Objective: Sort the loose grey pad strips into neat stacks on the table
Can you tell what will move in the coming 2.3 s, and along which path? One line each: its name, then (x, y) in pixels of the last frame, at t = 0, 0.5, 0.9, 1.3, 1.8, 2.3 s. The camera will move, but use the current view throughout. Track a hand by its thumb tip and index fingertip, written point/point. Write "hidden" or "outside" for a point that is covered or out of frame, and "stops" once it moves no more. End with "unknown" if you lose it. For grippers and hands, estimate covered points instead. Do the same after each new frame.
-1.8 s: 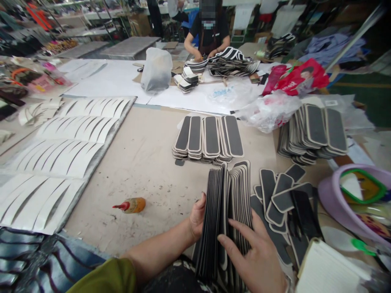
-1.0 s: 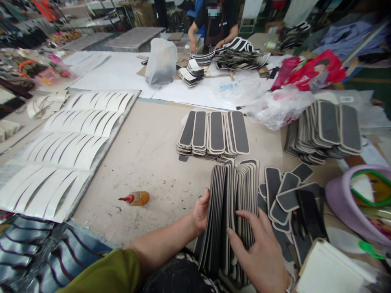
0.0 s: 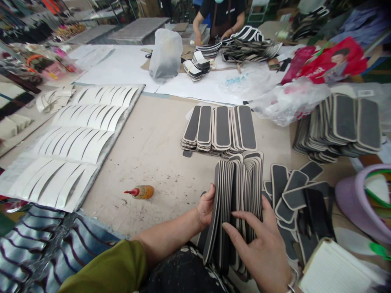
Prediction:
bundle of grey pad strips: (233, 212) (234, 211) (233, 211) (234, 211) (197, 205) (185, 203)
left hand: (213, 184)/(232, 192) (213, 183)/(233, 194) (213, 183)/(234, 193) (212, 183)/(235, 195) (189, 189)/(197, 193) (180, 190)/(186, 192)
right hand: (229, 224)/(235, 215) (230, 222)/(235, 213) (232, 222)/(235, 212) (233, 221)/(235, 212) (206, 210)/(209, 196) (228, 185)/(252, 182)

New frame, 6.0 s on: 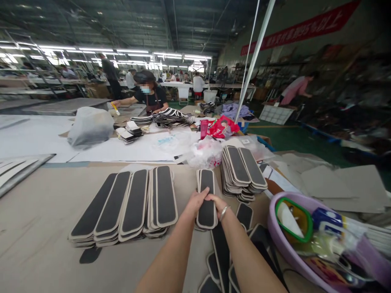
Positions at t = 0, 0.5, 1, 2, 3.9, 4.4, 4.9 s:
gathered bunch of grey pad strips: hidden hidden hidden (232, 272) outside outside outside
small bunch of grey pad strips: (241, 224) (241, 224) (241, 224) (241, 224) (243, 234) hidden hidden
left hand: (209, 187)/(205, 190) (205, 187)/(202, 188) (196, 190)/(190, 190) (233, 278)/(229, 272) outside outside outside

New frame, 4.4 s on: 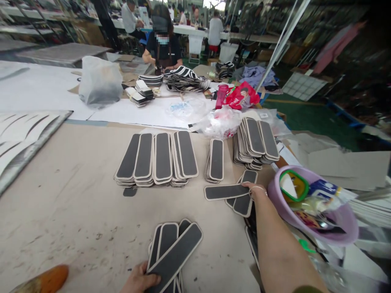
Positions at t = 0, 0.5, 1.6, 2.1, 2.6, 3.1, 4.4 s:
gathered bunch of grey pad strips: (171, 256) (170, 278) (191, 291) (187, 277) outside (182, 272) (193, 275)
left hand: (161, 280)/(163, 274) (161, 289)/(166, 270) outside outside/(187, 275) outside/(193, 292) (187, 278)/(184, 250) (192, 267)/(183, 247)

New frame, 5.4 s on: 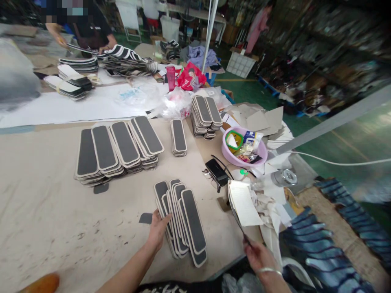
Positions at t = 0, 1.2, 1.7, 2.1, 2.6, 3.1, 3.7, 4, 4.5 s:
gathered bunch of grey pad strips: (181, 221) (186, 206) (180, 229) (182, 225) (163, 226) (159, 227) (156, 225) stops
dark brown strip: (239, 224) (217, 215) (217, 215) (217, 215) (217, 215) (217, 215) hidden hidden hidden
left hand: (170, 212)/(163, 208) (184, 226)/(179, 207) (179, 240)/(178, 214) unknown
right hand: (248, 243)/(248, 239) (181, 226)/(185, 210) (180, 234)/(183, 213) (178, 226)/(178, 213) (167, 224)/(165, 203) (158, 227)/(162, 199) (153, 227)/(160, 198) stops

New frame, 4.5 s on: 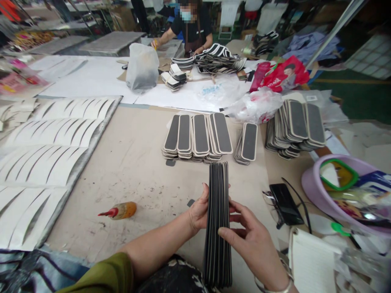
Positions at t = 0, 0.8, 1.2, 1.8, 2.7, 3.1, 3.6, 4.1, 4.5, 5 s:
gathered bunch of grey pad strips: (218, 224) (222, 221) (222, 219) (221, 217) (221, 208) (216, 206) (203, 200) (197, 199) (195, 200) (197, 204)
left hand: (205, 184)/(228, 187) (203, 184)/(230, 198) (203, 184)/(230, 198) (203, 183)/(231, 196) (210, 183)/(227, 196) (207, 188)/(223, 200) (199, 184)/(205, 188) (199, 185)/(199, 185) (196, 186)/(194, 185) (170, 142)/(161, 139)
right hand: (222, 227)/(228, 201) (232, 224)/(232, 202) (233, 225)/(224, 214) (219, 230)/(224, 213) (230, 223)/(229, 200) (225, 224)/(221, 208) (229, 147)/(235, 141) (221, 139)/(228, 132) (202, 195)/(209, 189) (201, 201)/(206, 191)

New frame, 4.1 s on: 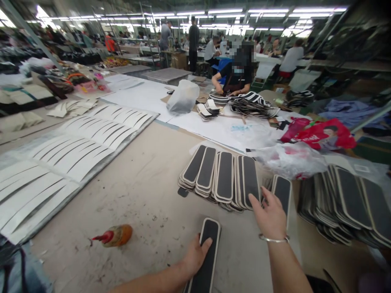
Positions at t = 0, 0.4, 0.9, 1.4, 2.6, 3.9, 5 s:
gathered bunch of grey pad strips: (205, 259) (201, 259) (202, 266) (202, 265) (204, 277) stops
thin stack of grey pad strips: (194, 164) (194, 164) (195, 164) (196, 162) (171, 181) outside (172, 269)
few grey pad strips: hidden hidden hidden hidden hidden outside (205, 273)
left hand: (211, 239)/(209, 236) (207, 239)/(204, 233) (192, 173)/(183, 167) (194, 176)/(187, 170) (173, 197)/(174, 192) (184, 285)/(190, 282) (171, 259)/(176, 259)
right hand: (253, 194)/(262, 187) (212, 255)/(220, 246) (208, 261)/(216, 247) (206, 260)/(213, 248) (219, 264)/(225, 249) outside (216, 278)/(215, 262)

